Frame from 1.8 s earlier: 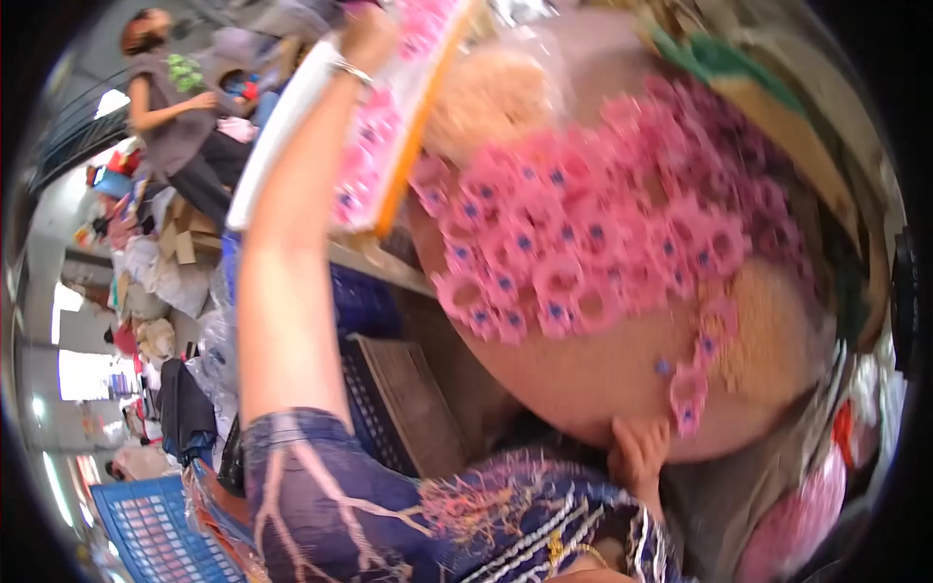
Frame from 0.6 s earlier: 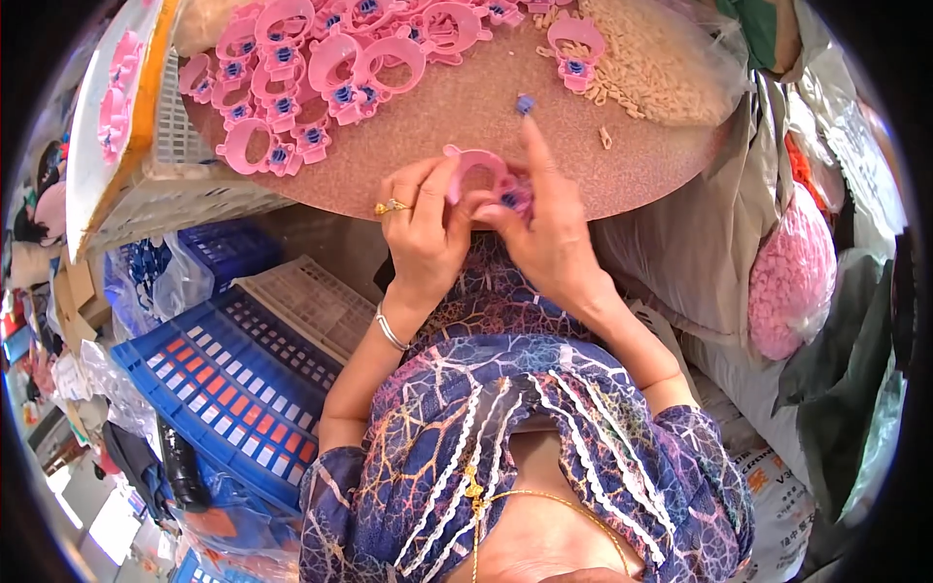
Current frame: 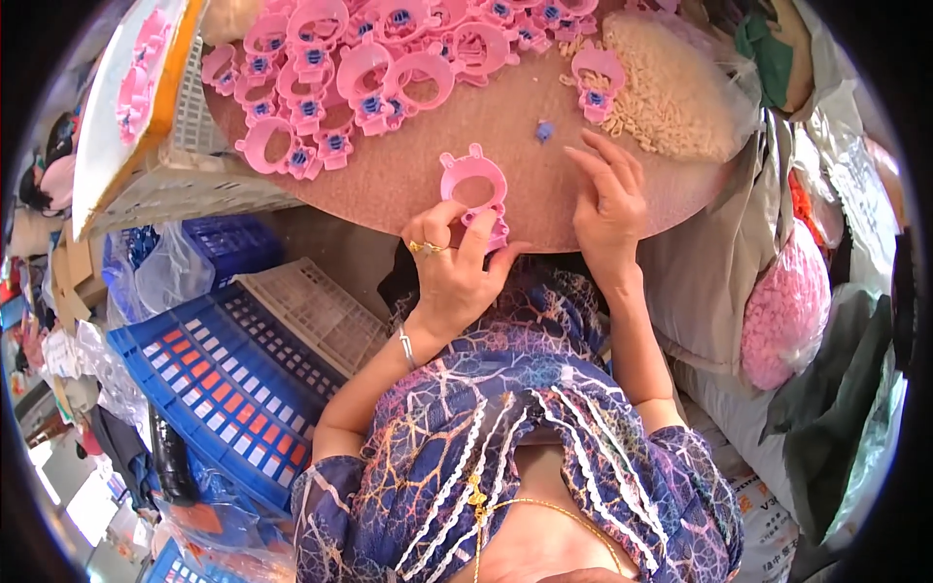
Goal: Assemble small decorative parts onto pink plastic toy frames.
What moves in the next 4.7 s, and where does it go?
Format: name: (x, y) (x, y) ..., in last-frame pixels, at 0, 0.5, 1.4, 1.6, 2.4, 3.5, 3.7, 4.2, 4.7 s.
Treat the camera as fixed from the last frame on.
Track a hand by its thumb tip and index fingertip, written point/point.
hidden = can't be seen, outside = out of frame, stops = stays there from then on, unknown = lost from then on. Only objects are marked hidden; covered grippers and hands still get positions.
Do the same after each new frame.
pink bear-shaped toy frame: (475, 194) (462, 167) (477, 166) (476, 164) (480, 162) (481, 147) (481, 148) (466, 147) (487, 163)
small beige plastic peg: hidden hidden hidden (523, 152) (491, 185) (491, 201) (492, 196) (495, 183) (489, 183)
left hand: (514, 244)/(493, 211) (488, 216)/(454, 182) (485, 208)/(446, 176) (482, 208)/(444, 175) (493, 207)/(458, 178) (477, 191)/(458, 172) (479, 188)/(456, 168) (475, 195)/(441, 161) (491, 207)/(462, 164)
right hand: (585, 175)/(572, 148) (593, 148)/(578, 124) (573, 104)/(549, 73) (535, 150)/(530, 125) (508, 186)/(493, 161) (510, 185)/(506, 167) (510, 201)/(502, 188) (513, 189)/(503, 173) (505, 196)/(504, 153)

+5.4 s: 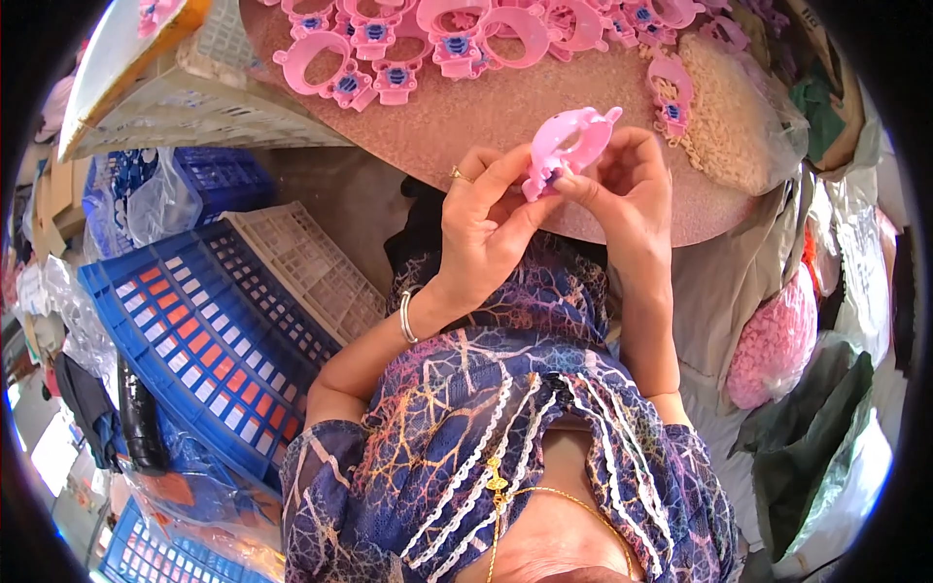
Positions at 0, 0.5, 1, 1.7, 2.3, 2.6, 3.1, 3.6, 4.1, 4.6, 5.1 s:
pink bear-shaped toy frame: (566, 149) (521, 138) (541, 138) (550, 161) (561, 165) (536, 141) (494, 103) (487, 100) (475, 107) (455, 122) (530, 129)
handful of beige plastic pegs: hidden hidden hidden hidden outside outside (595, 88) (510, 101) stops
left hand: (552, 202)/(537, 149) (514, 188)/(495, 140) (534, 185)/(514, 145) (533, 200)/(517, 161) (544, 212)/(536, 165) (516, 187)/(497, 147) (496, 145)/(468, 111) (491, 145)/(463, 112) (478, 157)/(452, 121) (462, 171)/(439, 131) (520, 179)/(498, 136)
right hand: (556, 175)/(599, 143) (628, 102)/(620, 105) outside outside outside outside (631, 50)/(606, 55) (618, 68)/(579, 45) (544, 165)/(603, 109) (534, 116)/(553, 73) (601, 89)/(590, 76)

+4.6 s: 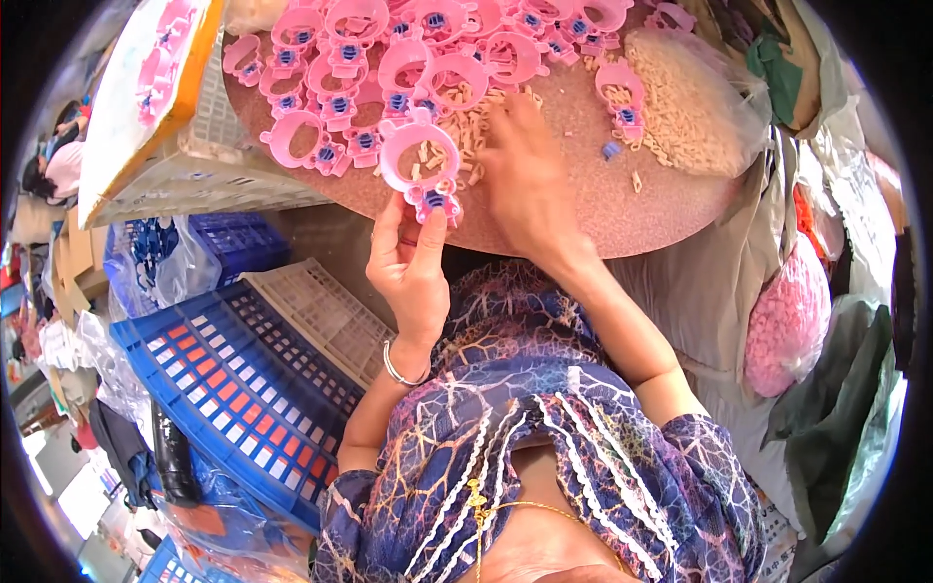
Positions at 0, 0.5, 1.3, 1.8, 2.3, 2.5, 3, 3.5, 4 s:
pink bear-shaped toy frame: (421, 168) (490, 161) (537, 159) (546, 162) (548, 182) (548, 191) (547, 201) (491, 222) (491, 213)
small beige plastic peg: hidden (540, 93) (529, 188) hidden hidden hidden hidden hidden hidden
left hand: (434, 212)/(410, 179) (488, 210)/(464, 173) (527, 213)/(505, 166) (526, 218)/(514, 173) (519, 236)/(512, 190) (520, 238)/(511, 189) (513, 255)/(517, 219) (463, 243)/(480, 234) (468, 231)/(483, 222)
right hand: (493, 148)/(503, 103) (557, 107)/(544, 97) (544, 196)/(534, 179) (536, 199)/(543, 182) (554, 205)/(562, 183) (569, 189)/(582, 142) (552, 216)/(563, 168) (510, 222)/(517, 181) (510, 209)/(513, 184)

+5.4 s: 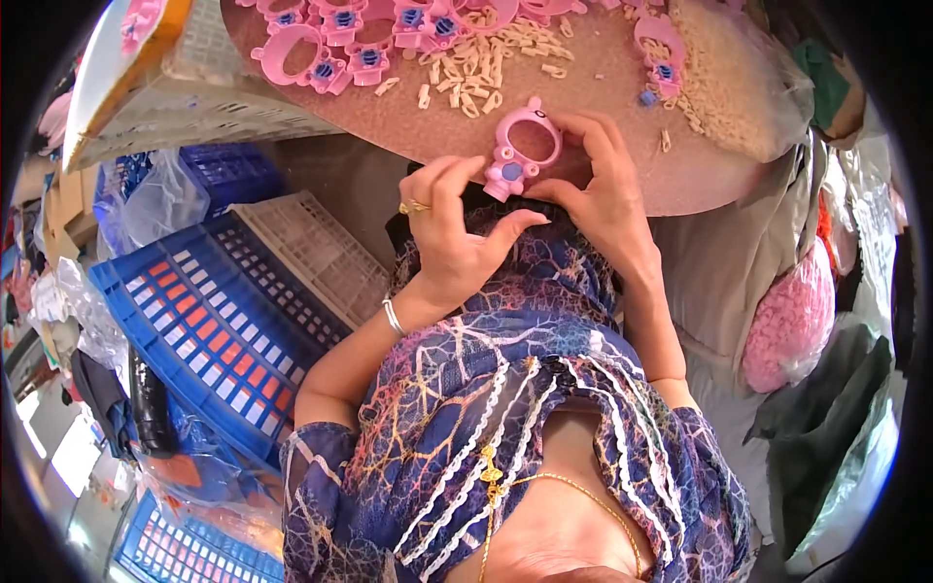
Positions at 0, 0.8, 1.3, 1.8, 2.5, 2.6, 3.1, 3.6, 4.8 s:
pink bear-shaped toy frame: (522, 149) (537, 149) (538, 149) (540, 140) (543, 138) stops
small pink decorative part: hidden hidden (573, 32) (647, 106) (564, 178) (557, 176) (562, 166) hidden (563, 152)
left hand: (534, 211)/(474, 164) (531, 185)/(517, 145) (533, 185)/(521, 144) (534, 179)/(521, 139) (537, 176)/(526, 137) (538, 175)/(525, 134) (542, 177)/(528, 139) (543, 179)/(530, 141) (535, 181)/(526, 137)
right hand: (539, 186)/(556, 122) (585, 36)/(582, 25) (570, 37)/(576, 39) (669, 106)/(660, 100) (569, 176)/(562, 161) (569, 179)/(558, 162) (577, 160)/(564, 116) (558, 128)/(531, 95) outside

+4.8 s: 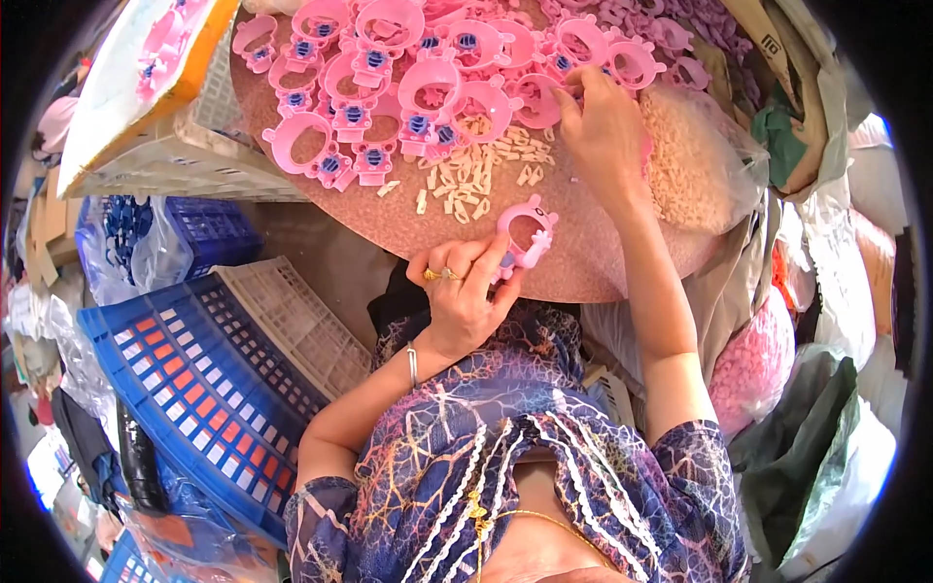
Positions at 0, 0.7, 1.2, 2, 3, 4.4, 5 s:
pink bear-shaped toy frame: (523, 238) (521, 239) (523, 239) (527, 228) (535, 227) (493, 124) hidden
pink bear-shaped toy frame: (534, 99) (557, 130) stops
small pink decorative part: hidden hidden (584, 122) (510, 226) (512, 225) hidden hidden
left hand: (511, 270)/(506, 233) (508, 269)/(507, 234) (510, 270)/(506, 236) (518, 257)/(482, 223) (525, 258)/(494, 228) (434, 145)/(457, 120) unknown
right hand: (556, 90)/(572, 84) (571, 122)/(561, 113) (597, 119)/(595, 128) (532, 216)/(523, 210) (528, 213)/(518, 203) (584, 232)/(584, 218) (593, 254)/(585, 237)

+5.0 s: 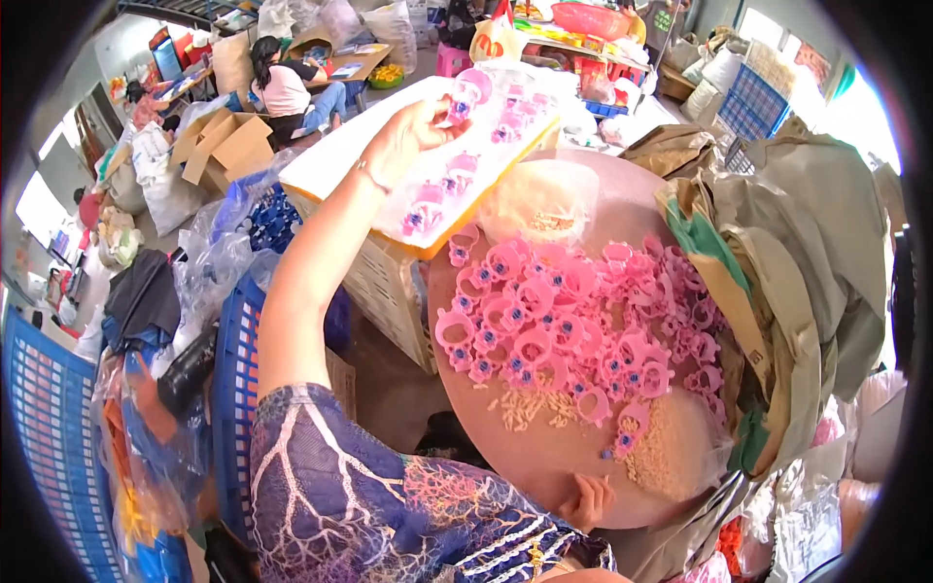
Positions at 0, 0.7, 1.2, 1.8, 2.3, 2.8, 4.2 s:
pink bear-shaped toy frame: (468, 95) (447, 70) (481, 89) (491, 90) (491, 90) (491, 90) hidden
left hand: (455, 101)/(462, 96) (459, 89)/(461, 89) (473, 91)/(467, 100) (468, 69)/(462, 82) (402, 33)/(370, 11) (339, 49)/(324, 59) (520, 438)/(525, 425)
right hand: (578, 493)/(577, 478) (556, 504)/(569, 491) (559, 502)/(566, 494) (559, 503)/(565, 488) (563, 483)/(573, 472) (578, 472)/(580, 468) (591, 443)/(605, 429)

